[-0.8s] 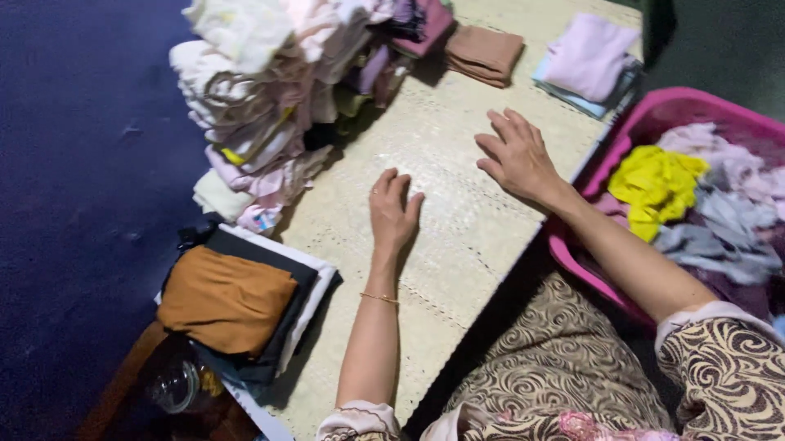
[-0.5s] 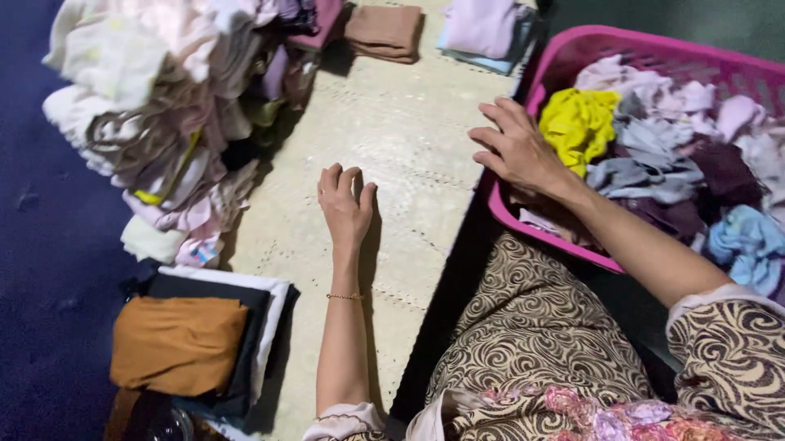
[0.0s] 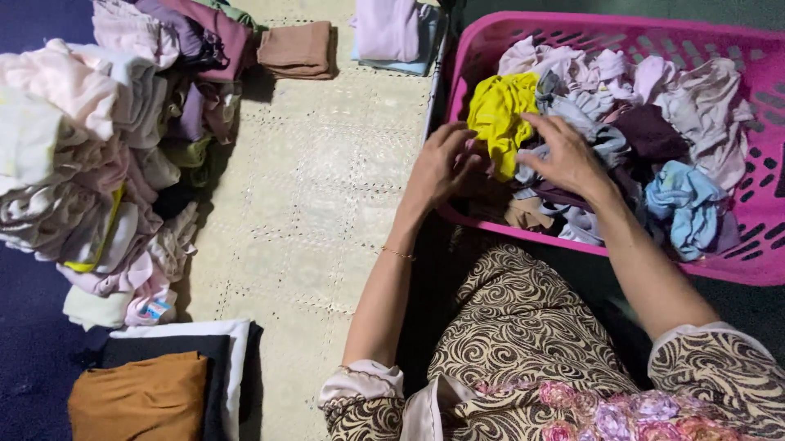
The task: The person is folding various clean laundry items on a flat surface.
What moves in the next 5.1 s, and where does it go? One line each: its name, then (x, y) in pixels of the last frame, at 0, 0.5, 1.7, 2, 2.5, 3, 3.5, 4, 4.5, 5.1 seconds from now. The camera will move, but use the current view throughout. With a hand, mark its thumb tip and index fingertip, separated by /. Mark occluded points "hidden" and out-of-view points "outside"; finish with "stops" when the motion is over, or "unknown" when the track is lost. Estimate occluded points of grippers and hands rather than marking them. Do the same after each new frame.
yellow garment: (503, 113) (546, 86) (513, 92) (513, 92) (513, 92) (513, 92) (513, 92) (513, 92) (509, 93) (517, 111)
mauve pink garment: (503, 142) (503, 142) (497, 133) (493, 131) (493, 131) (563, 105) (553, 127) (498, 164) stops
tan brown garment: (527, 213) (515, 199) (513, 188) (493, 182) (470, 184) (485, 191) (483, 188) (478, 191) (475, 192) (455, 189)
pale lilac garment: (530, 59) (530, 59) (530, 59) (530, 59) (530, 59) (530, 59) (530, 59) (530, 59) (519, 60) (491, 56)
left hand: (473, 158)/(469, 134) (472, 197)/(474, 180) (479, 174)/(479, 165) (462, 144)/(464, 155) (445, 139)/(458, 152) (483, 191)/(477, 182) (480, 209)/(481, 208) (482, 209)/(475, 205) (483, 213)/(472, 206) (461, 158)/(452, 127)
right hand: (518, 159)/(523, 117) (574, 122)/(575, 103) (516, 125)/(515, 111) (494, 178)/(488, 147) (507, 169)/(505, 111) (623, 76)/(628, 54) (602, 111)/(598, 92) (514, 198)/(498, 164) (518, 90)/(521, 84) (493, 43)/(501, 32)

